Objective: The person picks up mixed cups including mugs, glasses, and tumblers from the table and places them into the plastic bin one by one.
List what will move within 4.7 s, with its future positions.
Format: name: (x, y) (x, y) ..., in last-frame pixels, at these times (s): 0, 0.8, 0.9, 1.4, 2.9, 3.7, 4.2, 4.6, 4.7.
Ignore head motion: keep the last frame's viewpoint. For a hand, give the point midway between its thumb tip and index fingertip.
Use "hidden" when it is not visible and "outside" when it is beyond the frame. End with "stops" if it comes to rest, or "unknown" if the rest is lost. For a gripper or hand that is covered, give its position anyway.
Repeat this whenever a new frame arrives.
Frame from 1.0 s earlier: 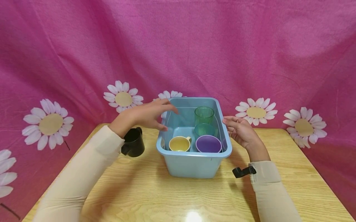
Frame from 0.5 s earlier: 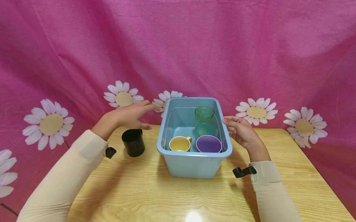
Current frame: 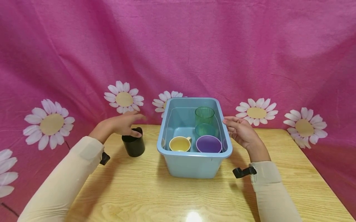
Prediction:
black mug: (134, 143) (135, 142) (136, 142) (135, 142) (135, 137) (134, 127) (136, 121) (138, 114) (139, 113)
left hand: (147, 127) (144, 138) (143, 138) (142, 138) (141, 132) (141, 124) (142, 118) (145, 112) (146, 110)

